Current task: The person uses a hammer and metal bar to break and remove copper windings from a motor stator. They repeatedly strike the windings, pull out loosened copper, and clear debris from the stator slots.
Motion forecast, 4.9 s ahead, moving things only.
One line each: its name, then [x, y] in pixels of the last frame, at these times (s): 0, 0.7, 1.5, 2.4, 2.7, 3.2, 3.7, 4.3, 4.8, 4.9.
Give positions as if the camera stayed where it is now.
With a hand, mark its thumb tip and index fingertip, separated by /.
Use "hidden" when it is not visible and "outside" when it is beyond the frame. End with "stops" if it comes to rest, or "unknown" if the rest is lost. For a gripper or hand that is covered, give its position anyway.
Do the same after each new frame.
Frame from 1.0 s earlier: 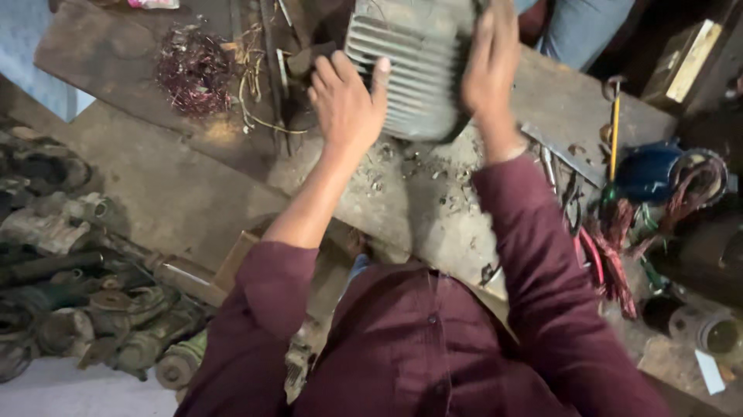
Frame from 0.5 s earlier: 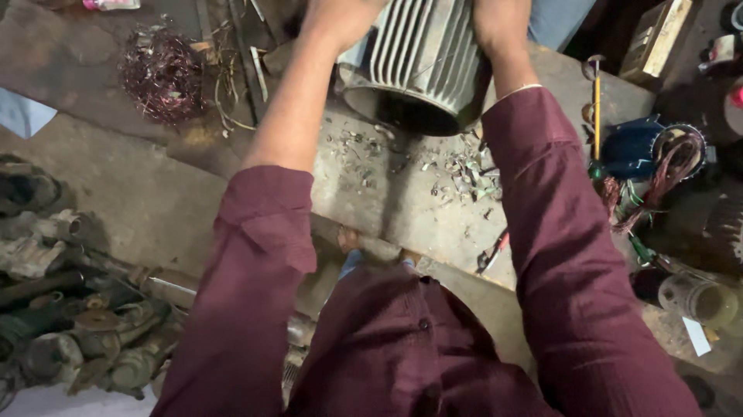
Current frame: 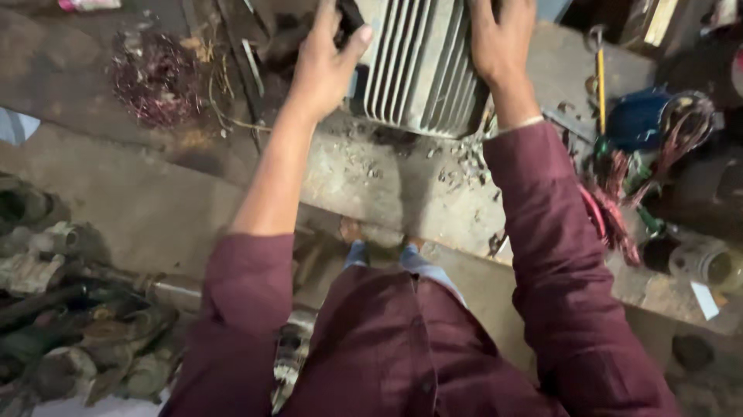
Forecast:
grey finned motor stator with copper windings: [416, 60] [474, 110] [442, 138] [470, 164] [464, 164] [426, 148] [423, 138] [425, 135] [436, 136] [435, 132]
long red-handled screwdriver: hidden [571, 182] [571, 182] [571, 182] [572, 190] [545, 258] [510, 189] [475, 240] [502, 226] [493, 216]
left hand: [365, 32]/outside [455, 200]/[423, 154] [404, 223]/[396, 204] [488, 245]/[482, 202] [483, 242]/[482, 201] [393, 103]/[381, 74] [406, 75]/[393, 54] [405, 73]/[390, 54] [410, 83]/[394, 49] [409, 81]/[395, 51]
right hand: outside/[490, 0] [560, 146]/[559, 95] [500, 214]/[500, 170] [565, 242]/[580, 229] [566, 222]/[584, 205] [580, 298]/[581, 270] [552, 209]/[539, 191] [512, 289]/[509, 248] [523, 276]/[536, 268] [516, 277]/[528, 268]

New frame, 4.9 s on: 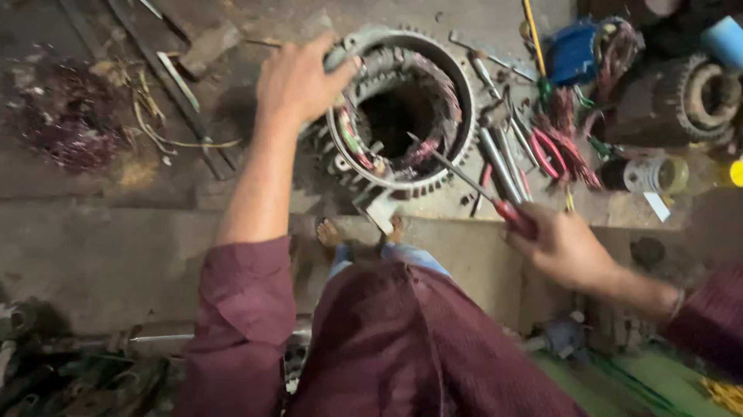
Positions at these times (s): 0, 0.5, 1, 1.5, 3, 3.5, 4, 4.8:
grey finned motor stator with copper windings: [397, 114] [398, 111] [393, 118] [392, 120] [394, 123] [389, 129] [394, 130] [385, 149]
long red-handled screwdriver: [474, 185] [474, 182] [495, 197] [518, 196] [490, 174] [468, 189] [468, 194] [518, 215]
left hand: [358, 65]/[334, 34] [361, 64]/[340, 44] [356, 66]/[331, 41] [356, 70]/[330, 49] [358, 74]/[332, 56] [356, 80]/[333, 61] [363, 81]/[337, 67] [353, 98]/[318, 57]
right hand: [512, 239]/[520, 227] [507, 226]/[515, 210] [519, 235]/[526, 216] [551, 244]/[549, 207] [520, 220]/[520, 198] [494, 208]/[503, 201] [489, 228]/[495, 201] [575, 256]/[537, 208]

